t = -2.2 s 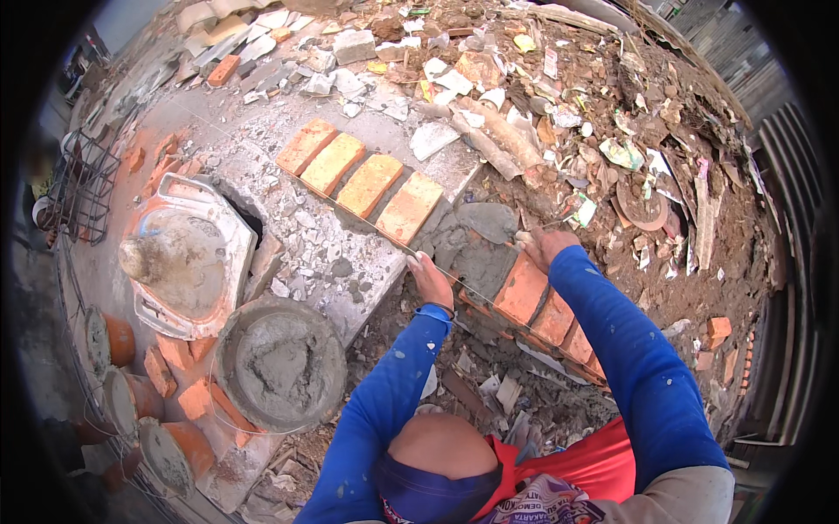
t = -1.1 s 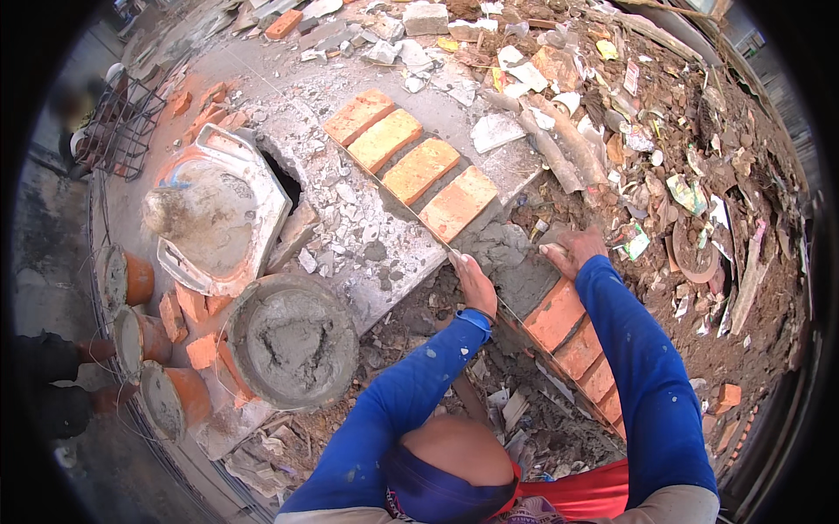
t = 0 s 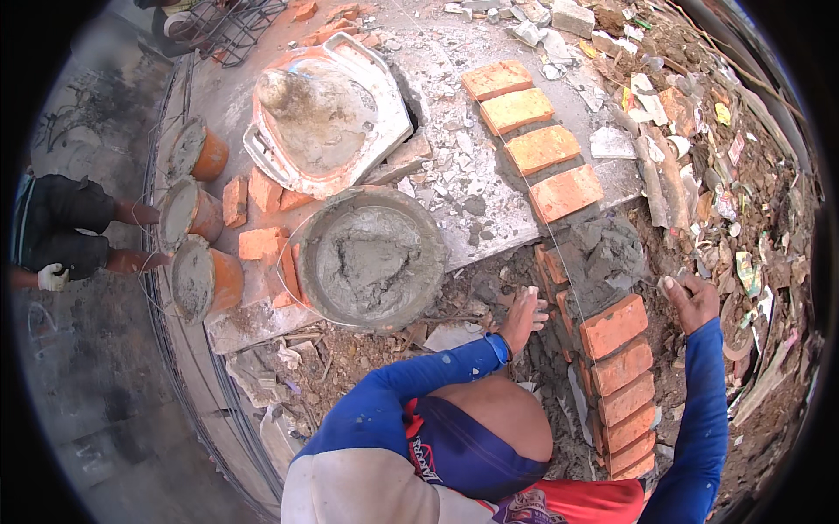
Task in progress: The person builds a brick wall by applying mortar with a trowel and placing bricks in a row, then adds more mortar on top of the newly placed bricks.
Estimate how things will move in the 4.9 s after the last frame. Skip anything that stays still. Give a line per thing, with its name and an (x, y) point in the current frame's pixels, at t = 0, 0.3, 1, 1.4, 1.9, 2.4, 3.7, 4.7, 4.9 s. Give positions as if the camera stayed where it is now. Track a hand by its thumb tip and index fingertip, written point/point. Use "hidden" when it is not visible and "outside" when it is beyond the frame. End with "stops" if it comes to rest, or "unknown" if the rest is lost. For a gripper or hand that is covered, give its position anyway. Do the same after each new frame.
steel trowel with wooden handle: (629, 265) (449, 227) (674, 447) (712, 466) (736, 194) (571, 3) (498, 55) outside (475, 3)
left hand: (531, 286)/(533, 288) (524, 320)/(533, 335) (454, 362)/(452, 357) (310, 477)/(327, 433) (452, 147)/(412, 179) (393, 83)/(331, 144) (639, 133)/(554, 143) (625, 109)/(549, 141) (609, 93)/(542, 151)
right hand: (668, 282)/(673, 287) (525, 277)/(539, 252) (663, 482)/(674, 477) (705, 494)/(709, 485) (753, 228)/(754, 229) (582, 8)/(600, 17) (522, 39)/(522, 39) outside/(540, 2) (502, 7)/(510, 8)

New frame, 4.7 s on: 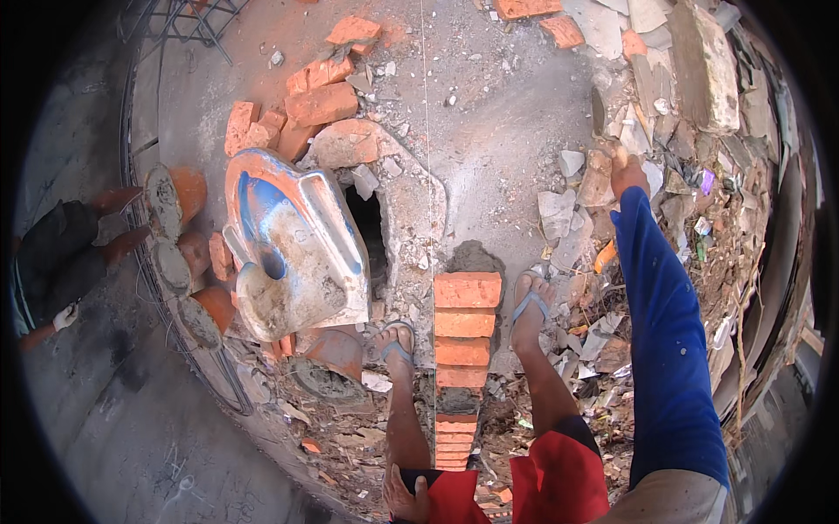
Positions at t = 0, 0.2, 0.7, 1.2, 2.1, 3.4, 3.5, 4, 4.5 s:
steel trowel with wooden handle: (600, 123) (538, 121) (530, 106) (549, 76) (461, 94) (502, 267) (427, 338) (343, 382) (336, 375)
whole orange brick: (528, 7) (528, 7) (528, 7) (521, 6) (570, 1) stops
left hand: (424, 480)/(393, 465) (419, 478)/(389, 466) (422, 475)/(392, 463) (423, 476)/(392, 465) (428, 473)/(397, 462) (357, 428)/(353, 427) (340, 419)/(341, 418) (320, 392)/(335, 385) (315, 392)/(325, 389)
right hand: (605, 156)/(617, 163) (560, 164)/(572, 160) (544, 150)/(556, 144) (559, 114)/(570, 112) (510, 120)/(524, 112) (541, 292)/(545, 267) (479, 363)/(477, 337) (360, 406)/(363, 387) (356, 396)/(358, 379)

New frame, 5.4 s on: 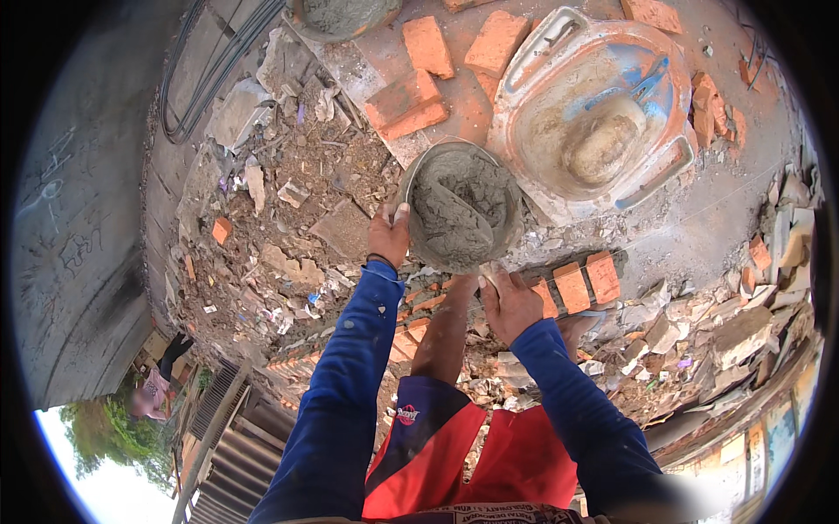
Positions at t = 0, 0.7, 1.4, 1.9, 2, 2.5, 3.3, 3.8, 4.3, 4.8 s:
steel trowel with wooden handle: (464, 233) (466, 226) (456, 244) (470, 241) (461, 244) (485, 240) (615, 275) (484, 247) (464, 240) (565, 288)
orange mortar bucket with wire handle: (459, 206) (468, 206) (459, 212) (477, 205) (472, 207) (464, 206) (474, 212) (479, 214) (479, 213) (440, 205)
left hand: (408, 206)/(404, 210) (408, 206)/(407, 211) (403, 215)/(403, 221) (425, 215)/(422, 217) (421, 216)/(419, 219) (388, 202)/(388, 205) (391, 190)/(384, 186) (417, 205)/(408, 202) (416, 205)/(413, 202) (376, 198)/(368, 194)
right hand: (489, 281)/(499, 266) (472, 281)/(479, 260) (490, 307)/(494, 279) (468, 265)/(478, 253) (464, 271)/(473, 258) (507, 297)/(502, 279) (597, 326)/(611, 315) (503, 276)/(509, 266) (496, 282)/(496, 262) (571, 345)/(572, 324)

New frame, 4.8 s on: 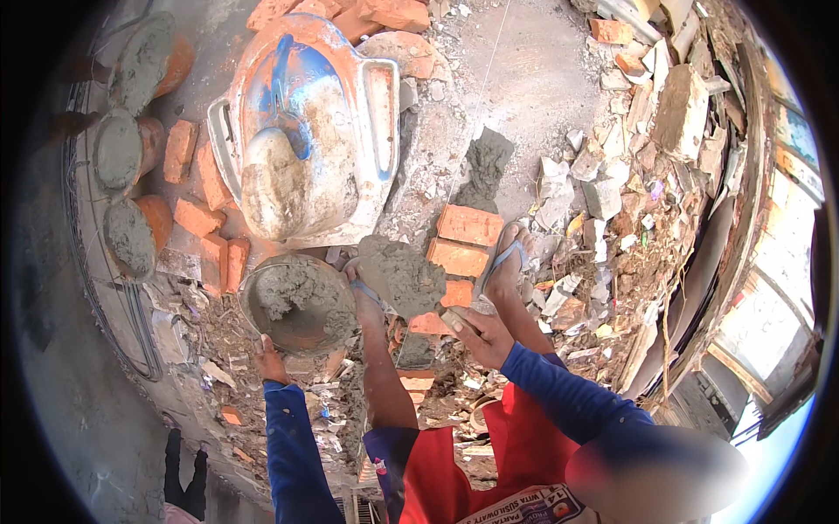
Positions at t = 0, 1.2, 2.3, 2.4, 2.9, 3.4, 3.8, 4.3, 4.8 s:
steel trowel with wooden handle: (413, 288) (343, 320) (324, 290) (322, 281) (348, 305) (345, 273) (376, 310) (432, 321) (493, 304)
orange mortar bucket with wire handle: (300, 303) (318, 291) (322, 289) (324, 288) (332, 280) (345, 272) (351, 289) (402, 323) (475, 278)
left hand: (274, 326)/(275, 325) (287, 316)/(285, 311) (288, 316)/(281, 313) (289, 314)/(284, 311) (297, 311)/(292, 306) (308, 303)/(296, 297) (334, 334)/(326, 317) (378, 377)/(368, 355) (441, 335)/(427, 304)
right hand: (461, 327)/(453, 306) (383, 336)/(367, 314) (382, 313)/(371, 293) (368, 300)/(363, 283) (370, 317)/(371, 301) (376, 305)/(369, 286) (432, 323)/(432, 299) (457, 341)/(465, 325) (541, 329)/(537, 315)

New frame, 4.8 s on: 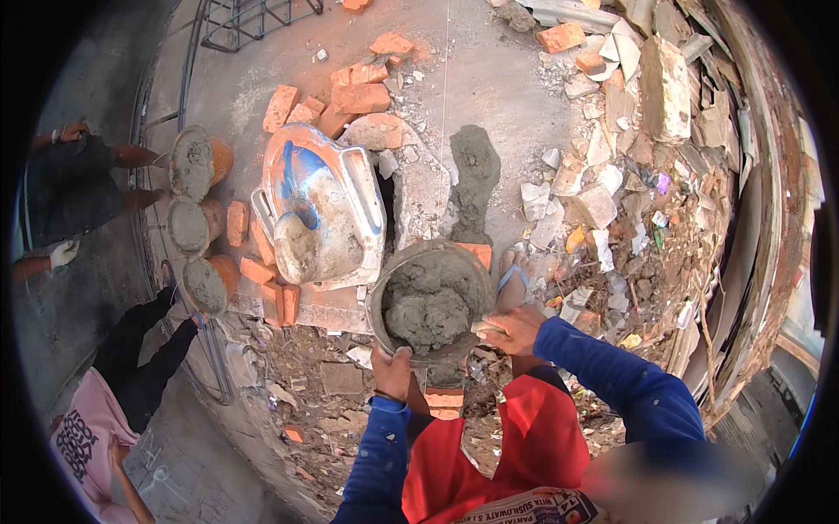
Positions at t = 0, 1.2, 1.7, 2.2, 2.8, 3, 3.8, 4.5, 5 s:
steel trowel with wooden handle: (443, 321) (469, 210) (440, 303) (449, 298) (487, 119) (485, 72) (469, 285) (489, 308) (478, 229)
orange mortar bucket with wire handle: (431, 303) (408, 292) (423, 280) (442, 267) (415, 257) (425, 268) (443, 273) (431, 329) (410, 337)
left hand: (407, 349)/(396, 326) (392, 337)/(381, 318) (391, 322)/(379, 292) (407, 310)/(392, 277) (397, 305)/(380, 284) (405, 314)/(392, 295) (408, 312)/(389, 266) (408, 367)/(396, 349) (391, 377)/(384, 364)
right hand: (486, 338)/(490, 327) (522, 255)/(522, 232) (497, 331)/(498, 307) (482, 329)/(483, 310) (500, 165)/(503, 162) (487, 109)/(499, 107) (511, 302)/(510, 284) (544, 326)/(537, 314) (517, 259)/(518, 242)

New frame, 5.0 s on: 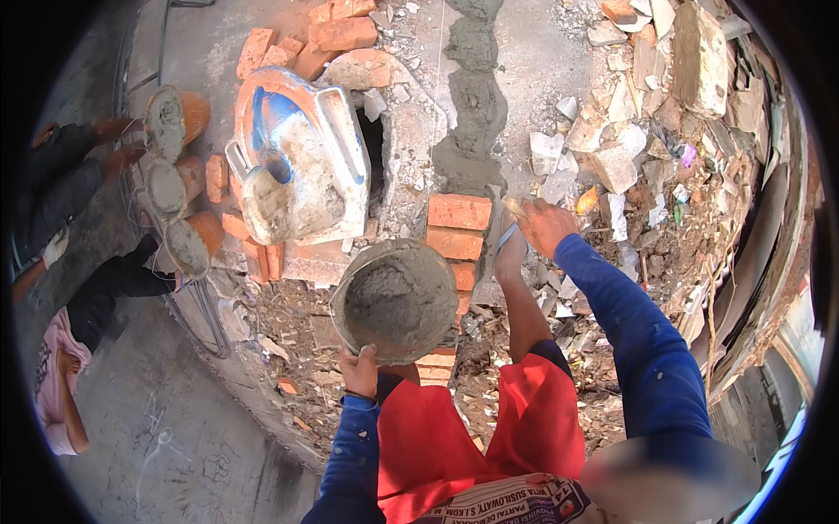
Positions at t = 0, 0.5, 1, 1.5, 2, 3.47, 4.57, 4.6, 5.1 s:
steel trowel with wooden handle: (478, 181) (492, 141) (439, 267) (451, 250) (482, 251) (512, 213) (474, 257) (480, 250) (500, 70)
orange mortar bucket with wire handle: (395, 301) (407, 281) (436, 260) (441, 232) (425, 261) (429, 235) (445, 238) (439, 241) (413, 271)
left hand: (372, 346)/(365, 330) (377, 329)/(368, 310) (390, 301)/(378, 265) (390, 287)/(379, 247) (396, 309)/(381, 285) (374, 292)/(352, 242) (404, 289)/(382, 261) (402, 290)/(379, 265) (376, 312)/(360, 292)
right hand: (522, 219)/(524, 199) (540, 168)/(544, 154) (498, 289)/(496, 264) (503, 282)/(497, 257) (549, 282)/(541, 261) (544, 279)/(548, 242) (551, 282)/(541, 262) (559, 276)/(547, 256) (545, 118)/(549, 104)

